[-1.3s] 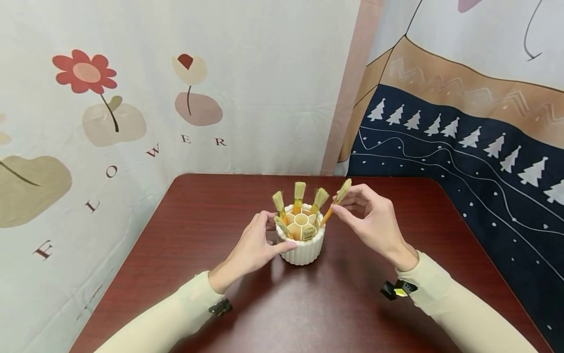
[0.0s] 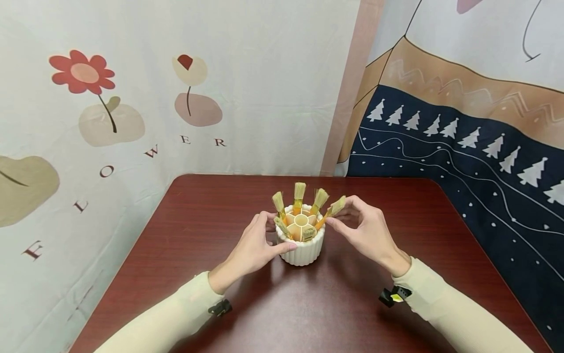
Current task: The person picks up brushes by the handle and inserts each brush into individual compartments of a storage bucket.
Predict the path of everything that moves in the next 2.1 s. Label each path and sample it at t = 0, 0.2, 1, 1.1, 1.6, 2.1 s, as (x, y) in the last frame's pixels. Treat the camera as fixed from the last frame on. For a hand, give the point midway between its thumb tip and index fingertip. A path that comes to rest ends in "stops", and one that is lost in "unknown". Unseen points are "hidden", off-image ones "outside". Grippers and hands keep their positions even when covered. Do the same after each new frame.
orange-handled paintbrush: (330, 214) (328, 215) (323, 225) stops
right hand: (323, 216) (321, 218) (315, 230) (314, 230) (316, 232) (326, 228)

